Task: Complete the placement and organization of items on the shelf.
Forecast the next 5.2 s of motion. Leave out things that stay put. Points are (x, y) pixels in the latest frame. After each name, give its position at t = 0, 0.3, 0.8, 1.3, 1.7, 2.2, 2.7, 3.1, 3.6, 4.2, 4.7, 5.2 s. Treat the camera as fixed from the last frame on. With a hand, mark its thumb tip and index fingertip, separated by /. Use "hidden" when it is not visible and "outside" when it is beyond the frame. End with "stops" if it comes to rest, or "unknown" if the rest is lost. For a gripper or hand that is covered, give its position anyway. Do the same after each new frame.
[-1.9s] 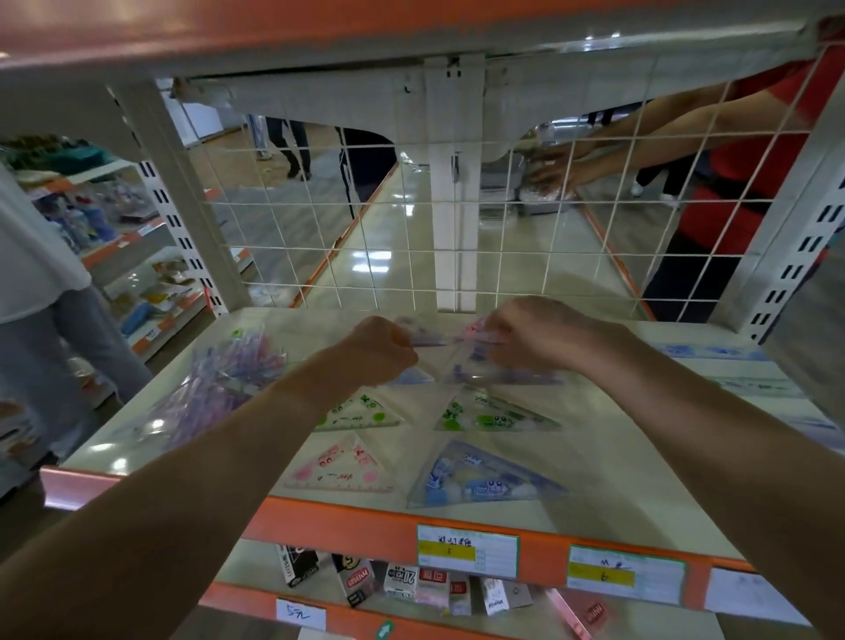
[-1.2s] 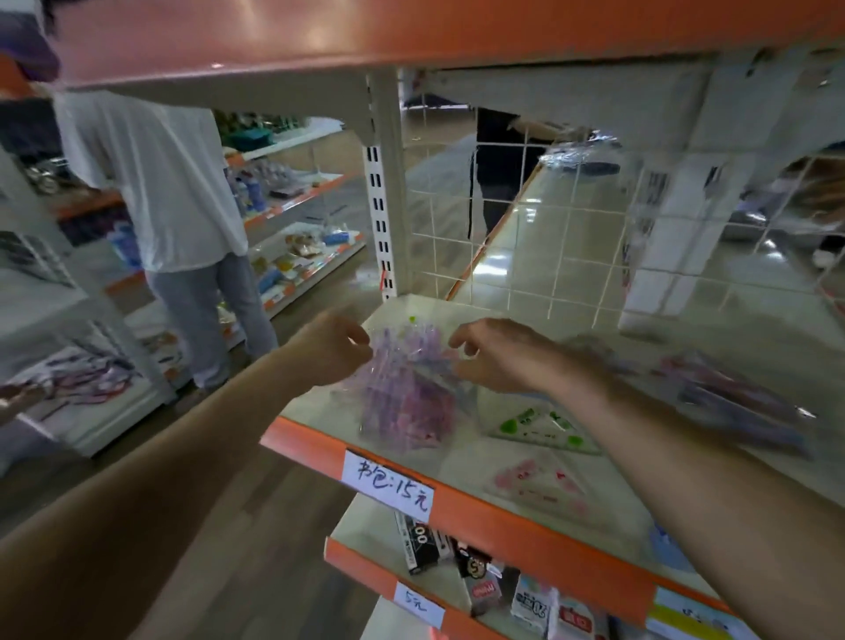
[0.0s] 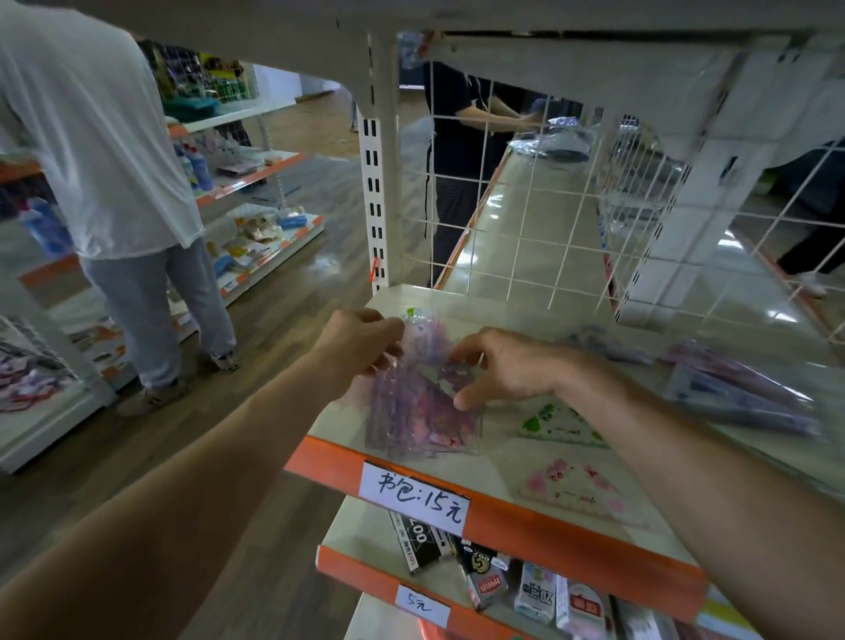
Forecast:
green patterned set square: (449, 375) (445, 325) (651, 299) outside outside outside (630, 413) (574, 391) (572, 425) stops
clear purple-tinted set square: hidden hidden hidden hidden hidden hidden hidden (507, 367) (547, 362) (634, 364) (626, 382) (629, 350)
left hand: (395, 334)/(399, 343) (372, 318)/(378, 319) (540, 325)/(572, 326) outside outside (843, 502)/outside (603, 403)/(615, 403) (487, 351)/(515, 346) (509, 366)/(541, 350) (577, 334)/(612, 357) (616, 369)/(642, 379) (599, 350)/(614, 364)
right hand: (447, 403)/(440, 355) (458, 345)/(464, 339) (686, 292)/(678, 307) outside outside outside (673, 442)/(672, 388) (607, 410)/(607, 382) (620, 401)/(621, 350) (667, 381)/(658, 383) (670, 400)/(655, 405) (650, 363)/(643, 349)

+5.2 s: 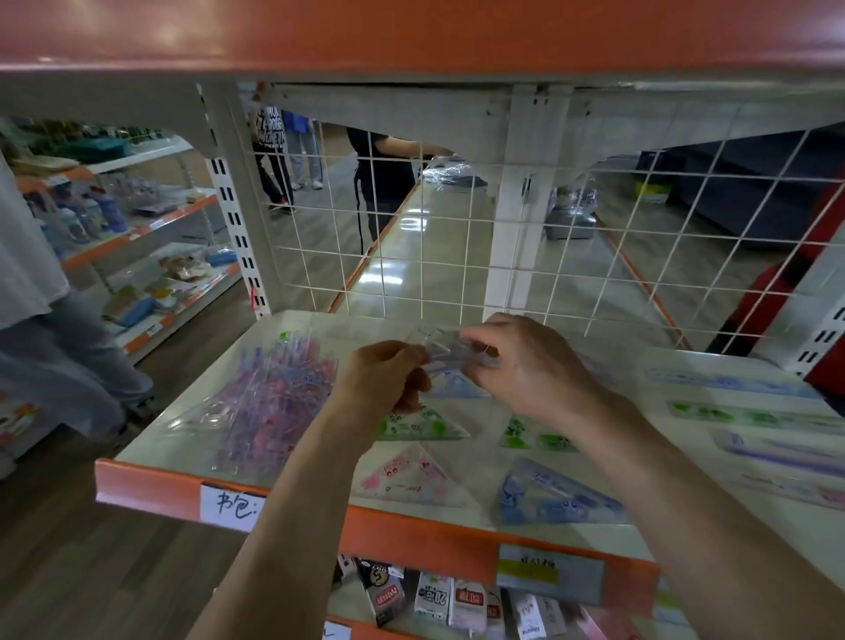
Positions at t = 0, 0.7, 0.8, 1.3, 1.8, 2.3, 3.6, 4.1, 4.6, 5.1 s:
green patterned straight ruler: hidden hidden hidden (284, 351) (284, 351) (284, 351) (286, 355) (263, 343) (248, 338) (264, 354)
left hand: (420, 352)/(431, 363) (331, 331)/(332, 333) (315, 328)/(318, 337) (236, 348)/(253, 350) (202, 363)/(209, 368) (243, 372)/(256, 381) (223, 375)/(234, 380) (226, 344)/(237, 358) (208, 378)/(198, 342) (206, 379)/(214, 348)
right hand: (460, 359)/(457, 347) (470, 340)/(473, 345) (469, 342)/(473, 346) (269, 396)/(302, 363) (240, 397)/(269, 386) (255, 387)/(277, 375) (246, 416)/(273, 421) (241, 362)/(252, 398) (229, 408)/(265, 392) (212, 412)/(251, 374)

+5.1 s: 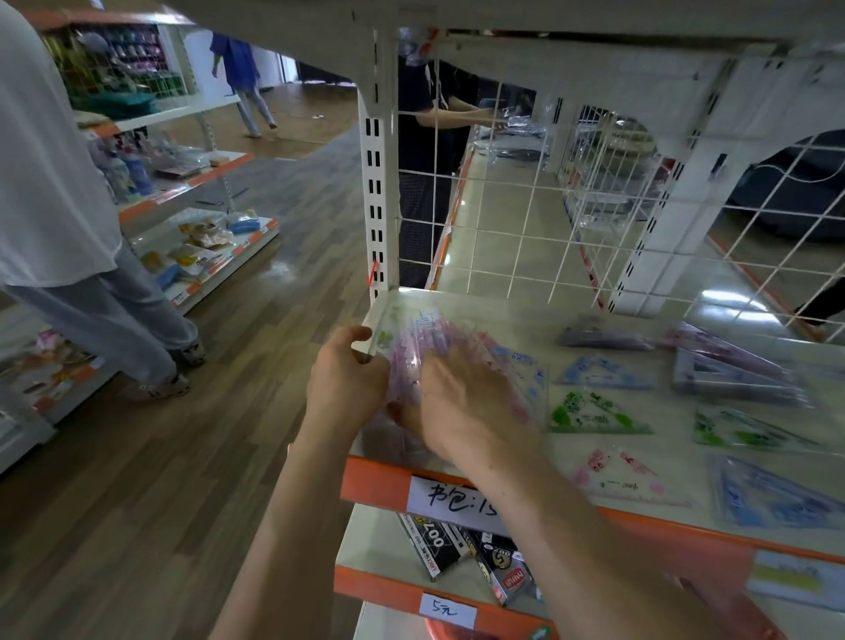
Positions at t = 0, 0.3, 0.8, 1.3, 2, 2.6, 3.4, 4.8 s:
green patterned straight ruler: (383, 333) (397, 334) (424, 295) (549, 254) outside outside outside outside
pink patterned straight ruler: hidden hidden (480, 336) (625, 329) outside outside outside outside
left hand: (376, 361)/(372, 328) (376, 365)/(373, 332) (409, 340)/(408, 316) (582, 292)/(577, 291) outside outside outside outside
right hand: (396, 397)/(423, 357) (402, 396)/(410, 386) (514, 355)/(508, 376) (695, 350)/(666, 349) outside outside outside outside

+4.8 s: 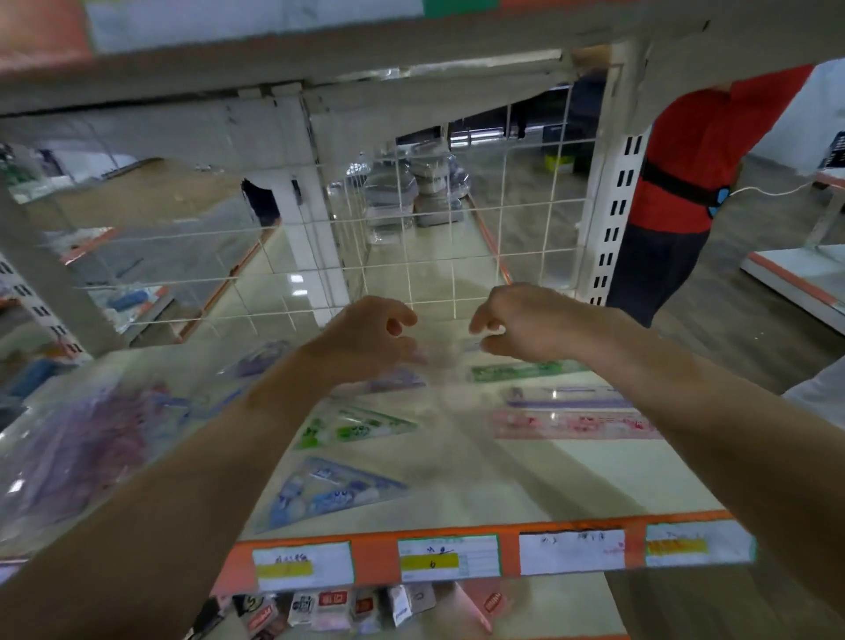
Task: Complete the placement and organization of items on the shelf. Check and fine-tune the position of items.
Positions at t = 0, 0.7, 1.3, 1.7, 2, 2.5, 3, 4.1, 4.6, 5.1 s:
pink patterned set square: hidden hidden hidden hidden hidden outside outside (162, 322) (283, 313) (254, 352)
left hand: (421, 346)/(415, 318) (100, 383)/(108, 353) outside (21, 457)/outside (47, 453)/(16, 461) outside outside (118, 336)/(126, 341) (234, 335)/(238, 339) (199, 377)/(202, 381)
right hand: (479, 342)/(468, 327) (151, 388)/(168, 388) (9, 481)/(49, 447) outside/(57, 458) outside/(53, 457) outside/(50, 448) outside/(39, 434) (182, 298)/(172, 309) (332, 319)/(314, 318) (315, 357)/(303, 334)

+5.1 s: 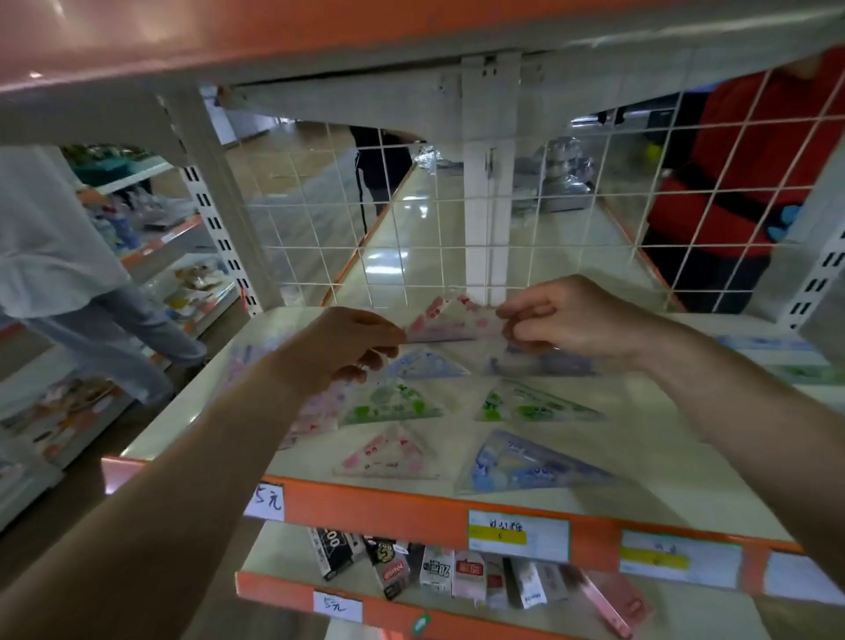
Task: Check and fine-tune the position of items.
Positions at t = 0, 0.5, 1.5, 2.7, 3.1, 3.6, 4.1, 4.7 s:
pink patterned set square: (452, 321) (401, 366) (386, 464) stops
clear set square: hidden hidden (341, 362) (530, 276) (493, 291) (465, 298) (431, 286) (423, 330)
left hand: (401, 339)/(402, 343) (351, 388)/(346, 395) (335, 331)/(341, 330) (473, 290)/(478, 290) (501, 300)/(510, 312) (447, 318)/(459, 308) (408, 296)/(416, 292) (355, 328)/(356, 338)
right hand: (515, 332)/(496, 308) (407, 397)/(416, 353) (384, 413)/(391, 378) (567, 276)/(562, 278) (499, 300)/(483, 303) (478, 308)/(467, 269) (439, 293)/(438, 260) (439, 320)/(446, 307)

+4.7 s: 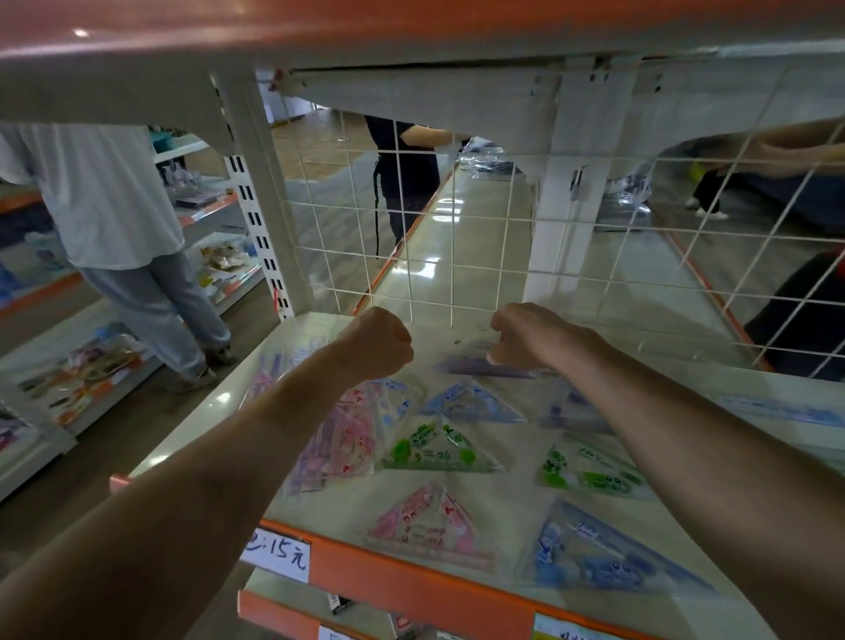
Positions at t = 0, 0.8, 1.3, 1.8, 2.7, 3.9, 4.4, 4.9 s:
pink patterned straight ruler: hidden hidden hidden hidden (262, 398) (268, 399) (266, 379) (227, 343)
clear purple-tinted straight ruler: hidden hidden hidden hidden (232, 386) (235, 376) (230, 356) (187, 328)
left hand: (399, 352)/(399, 364) (320, 355)/(319, 341) (234, 409)/(239, 392) (242, 434)/(237, 417) (234, 415)/(247, 419) (245, 393)/(249, 417) (259, 372)/(259, 393) (244, 367)/(244, 365)
right hand: (491, 351)/(498, 335) (435, 359)/(432, 328) (250, 426)/(300, 408) (255, 438)/(282, 438) (269, 457)/(312, 446) (319, 417)/(304, 411) (317, 412)/(304, 408) (288, 407)/(273, 394)

